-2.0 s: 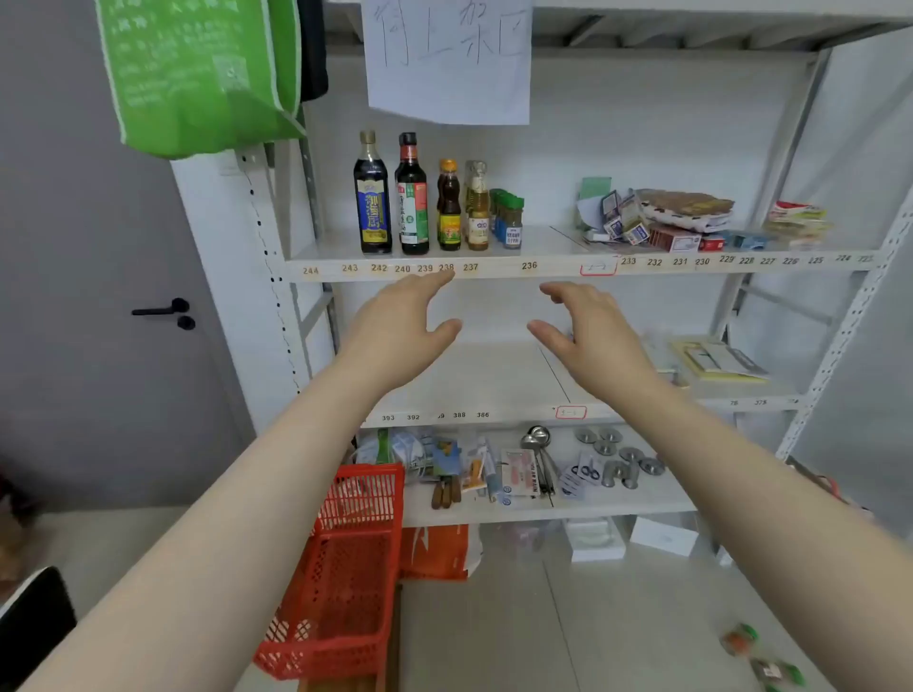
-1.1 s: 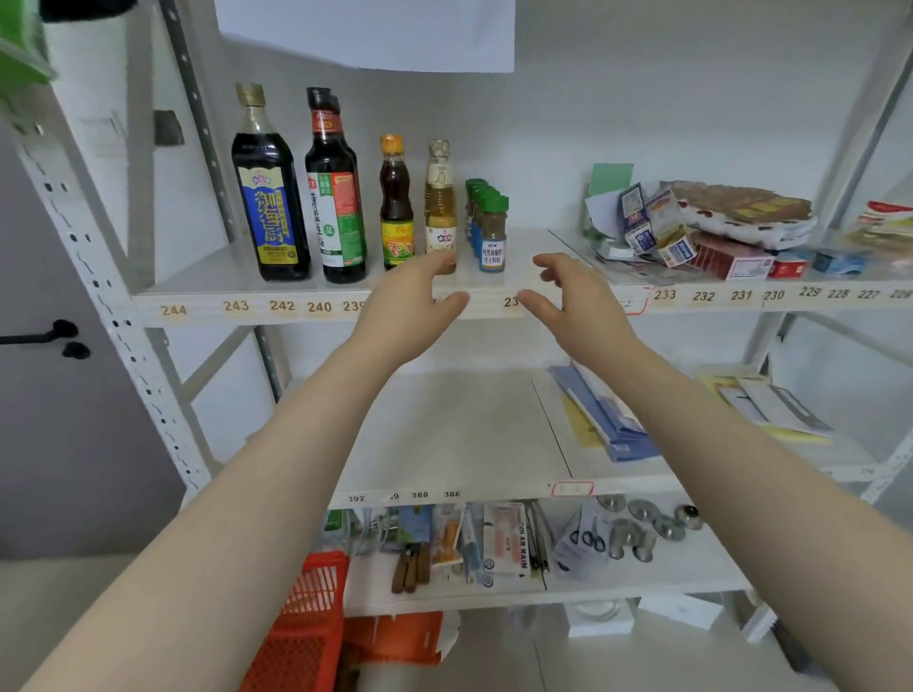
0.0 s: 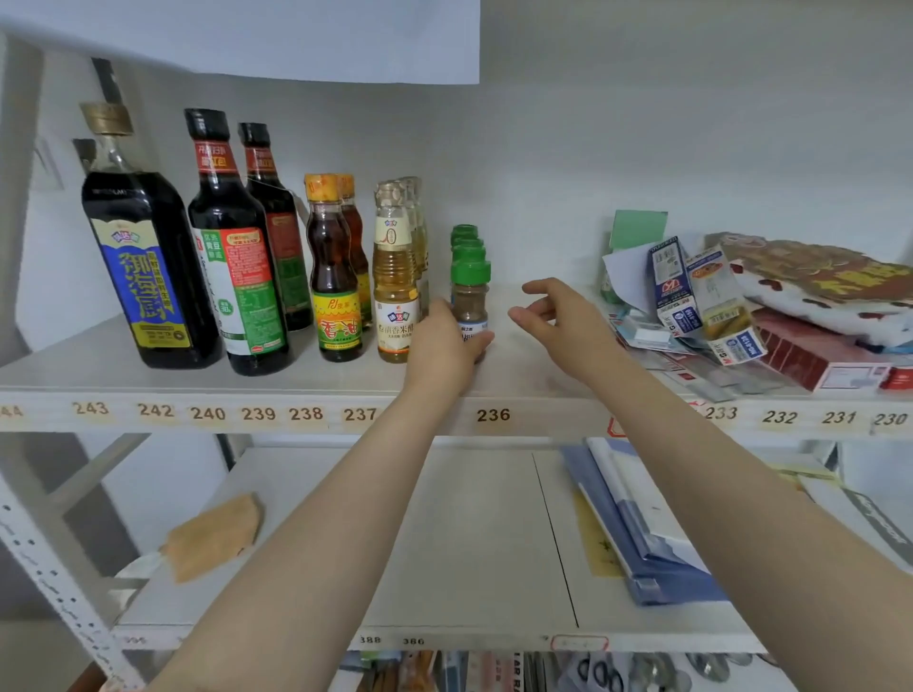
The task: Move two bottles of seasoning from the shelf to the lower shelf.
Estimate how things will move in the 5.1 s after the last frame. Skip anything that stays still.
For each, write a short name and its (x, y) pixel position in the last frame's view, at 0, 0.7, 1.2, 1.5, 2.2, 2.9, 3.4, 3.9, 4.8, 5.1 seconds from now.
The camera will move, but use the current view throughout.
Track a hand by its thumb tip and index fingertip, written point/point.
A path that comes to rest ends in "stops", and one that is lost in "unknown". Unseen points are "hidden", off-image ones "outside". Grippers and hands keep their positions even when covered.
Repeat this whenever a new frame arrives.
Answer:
green-capped seasoning jar: (469, 300) (439, 319) (437, 320) (439, 319) (512, 384) outside hidden hidden hidden hidden
green-capped seasoning jar: (468, 254) (468, 254) (470, 317) (515, 342) hidden hidden hidden hidden hidden hidden
left hand: (489, 330)/(455, 313) (465, 349)/(430, 332) (461, 350)/(428, 333) (462, 351)/(427, 330) (523, 416)/(506, 390) outside unknown
right hand: (511, 309)/(524, 289) (456, 293)/(484, 282) (462, 306)/(485, 293) (498, 337)/(511, 306) (603, 433)/(624, 403) unknown

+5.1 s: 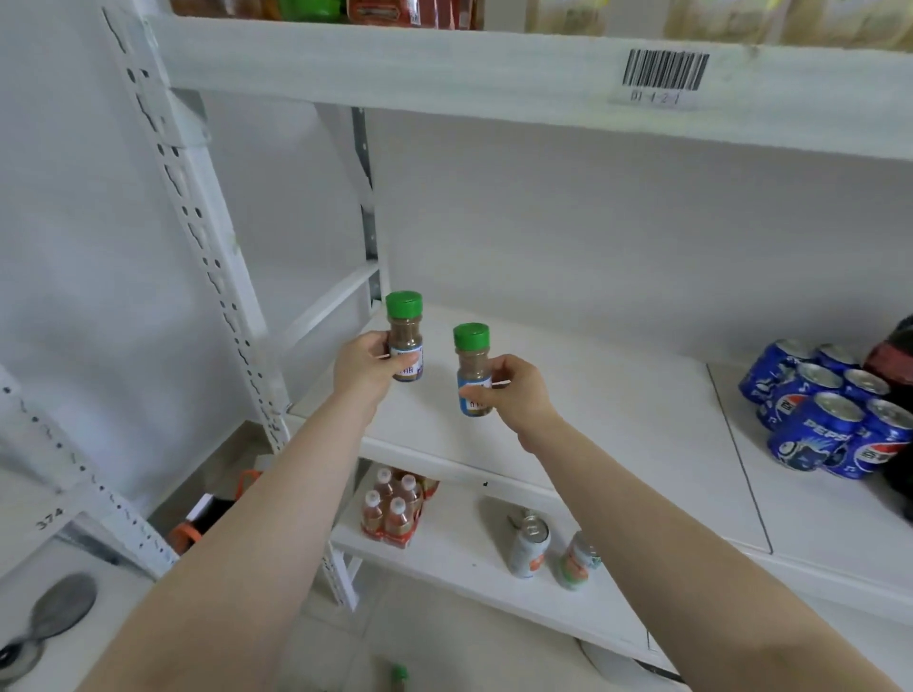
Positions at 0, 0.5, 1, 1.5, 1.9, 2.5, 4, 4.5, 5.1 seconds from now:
green-capped seasoning jar: (405, 335) (404, 324) (416, 314) (411, 310) (411, 304) (404, 282) (411, 288) stops
green-capped seasoning jar: (474, 370) (448, 357) (437, 353) (418, 345) (406, 338) (394, 311) stops
left hand: (416, 359)/(402, 337) (410, 345)/(403, 330) (421, 334)/(418, 317) (395, 345)/(388, 328) (417, 358)/(408, 341) (400, 332)/(393, 315) (400, 314)/(394, 301) (399, 314)/(397, 305) (386, 332)/(371, 317)
right hand: (461, 394)/(477, 377) (437, 379)/(454, 364) (426, 376)/(444, 361) (422, 364)/(430, 338) (416, 326)/(417, 305) (405, 304)/(407, 295) (410, 268)/(409, 267) (410, 268)/(409, 265) (432, 288)/(442, 283)

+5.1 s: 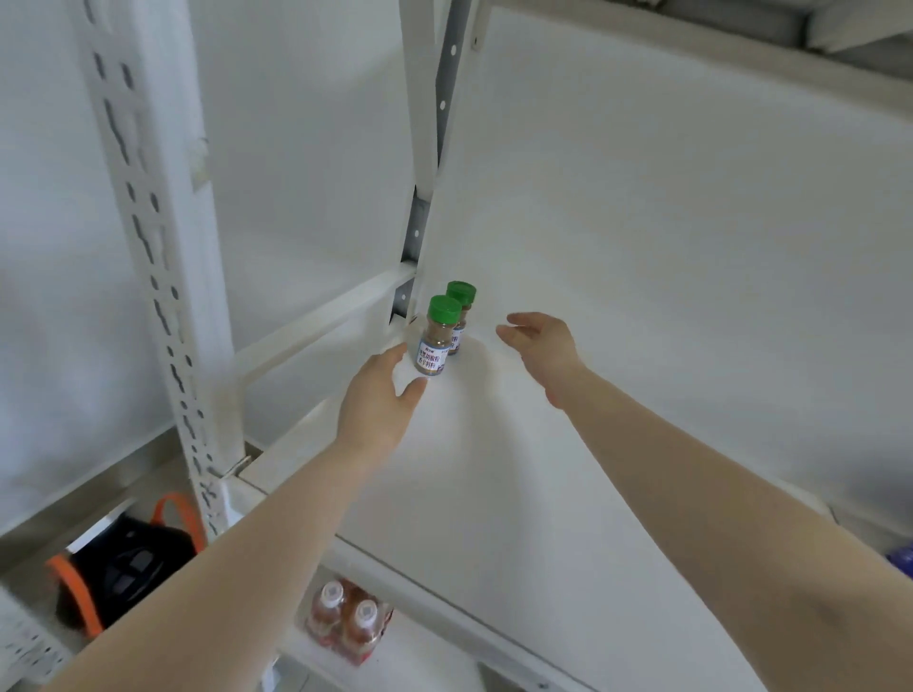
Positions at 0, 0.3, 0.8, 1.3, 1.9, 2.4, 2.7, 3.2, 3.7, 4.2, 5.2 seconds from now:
left hand: (419, 376)/(399, 346) (360, 461)/(337, 396) unknown
right hand: (499, 326)/(509, 319) (471, 458)/(479, 417) unknown

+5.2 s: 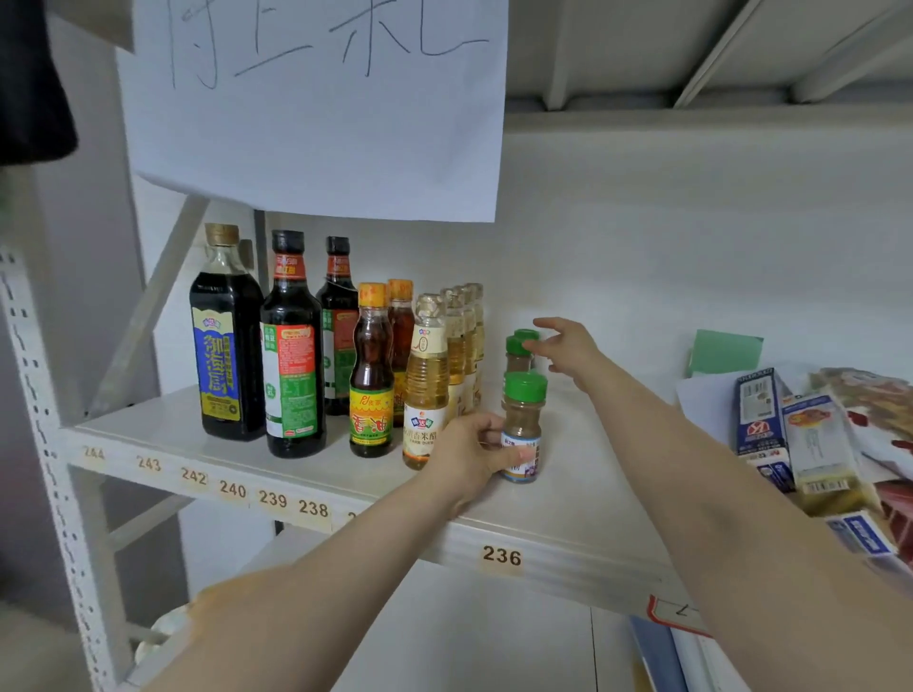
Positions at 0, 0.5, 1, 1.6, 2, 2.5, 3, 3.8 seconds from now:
green-capped seasoning jar: (522, 427) (520, 425) (533, 427) (723, 629) hidden hidden hidden hidden
green-capped seasoning jar: (519, 362) (527, 360) (600, 364) outside hidden hidden hidden hidden
left hand: (530, 453)/(518, 432) (528, 455)/(517, 434) (539, 457)/(529, 433) outside/(724, 637) unknown
right hand: (523, 342)/(533, 322) (517, 361)/(535, 340) (598, 341)/(609, 324) outside unknown

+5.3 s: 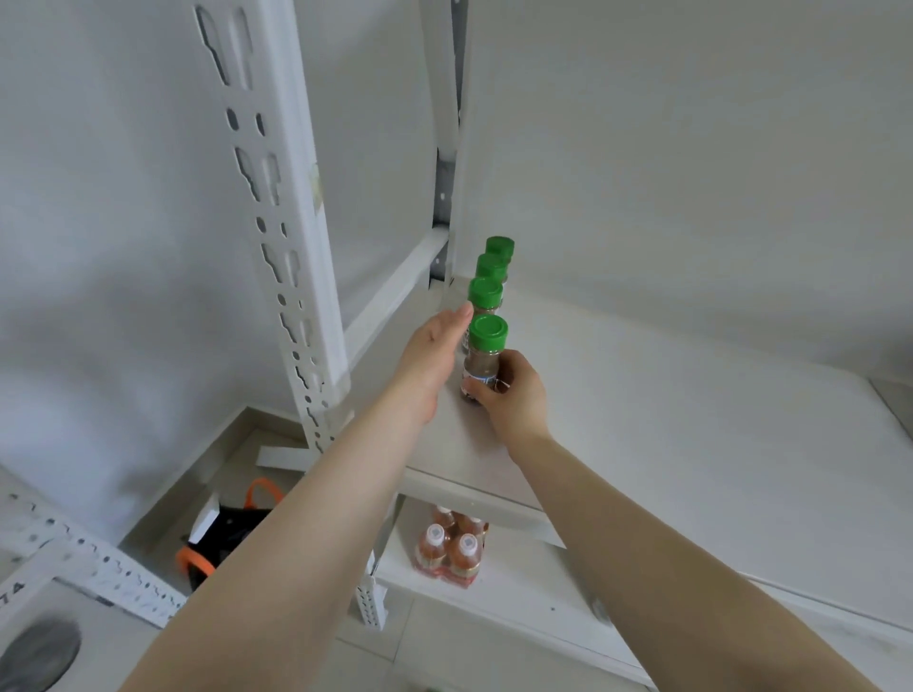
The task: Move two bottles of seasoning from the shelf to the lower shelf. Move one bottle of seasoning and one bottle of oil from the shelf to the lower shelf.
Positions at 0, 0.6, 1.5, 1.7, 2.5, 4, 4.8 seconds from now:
green-capped seasoning jar: (484, 358) (475, 348) (472, 341) (470, 345) (470, 345) hidden hidden
left hand: (470, 307)/(475, 308) (478, 307)/(487, 292) (463, 294)/(458, 288) (442, 321)/(433, 306) unknown
right hand: (468, 385)/(482, 362) (464, 372)/(472, 346) (471, 373)/(482, 345) (487, 396)/(510, 359) unknown

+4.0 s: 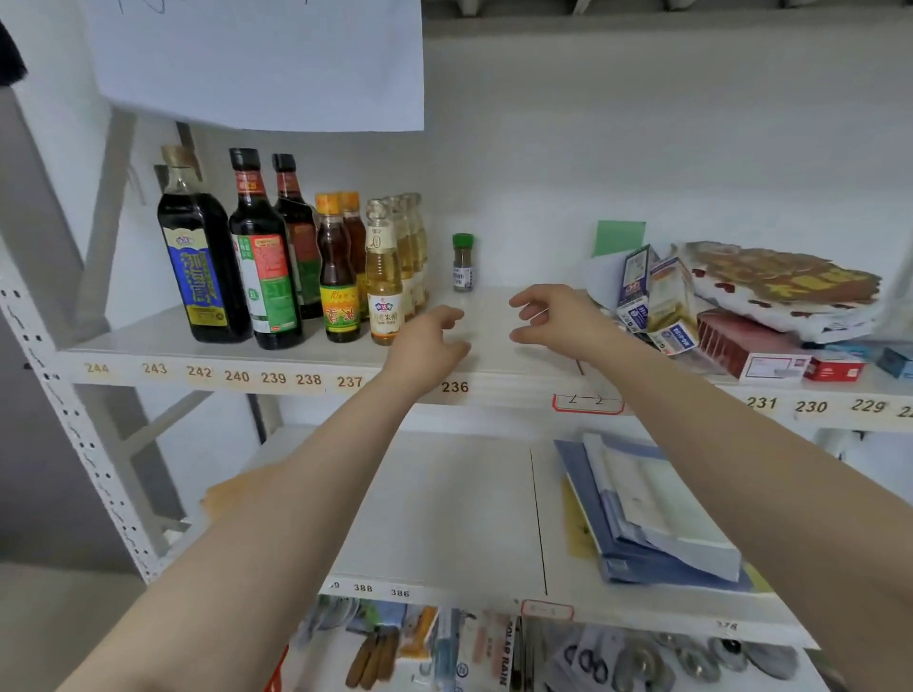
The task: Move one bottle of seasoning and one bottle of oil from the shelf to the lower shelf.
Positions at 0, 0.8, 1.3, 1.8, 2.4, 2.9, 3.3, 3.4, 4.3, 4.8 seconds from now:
green-capped seasoning jar: (462, 263) (462, 263) (463, 260) (482, 250) (496, 282) (349, 343) (325, 341) (324, 341) (642, 457) hidden
clear bottle of golden oil: (382, 275) (382, 275) (382, 275) (382, 275) (382, 275) (382, 275) (384, 272) (385, 271) (806, 470) hidden
left hand: (466, 341)/(460, 306) (476, 266)/(453, 260) (468, 266)/(455, 258) (489, 255)/(476, 248) (503, 292)/(491, 274) (353, 354)/(341, 339) (327, 347)/(312, 338) (325, 345)/(312, 336) (659, 492)/(636, 455) unknown
right hand: (508, 335)/(509, 306) (487, 240)/(494, 227) (464, 246)/(468, 236) (485, 227)/(484, 225) (503, 247)/(501, 247) (368, 293)/(380, 285) (358, 311)/(391, 291) (359, 312)/(388, 295) (747, 542)/(796, 512) unknown

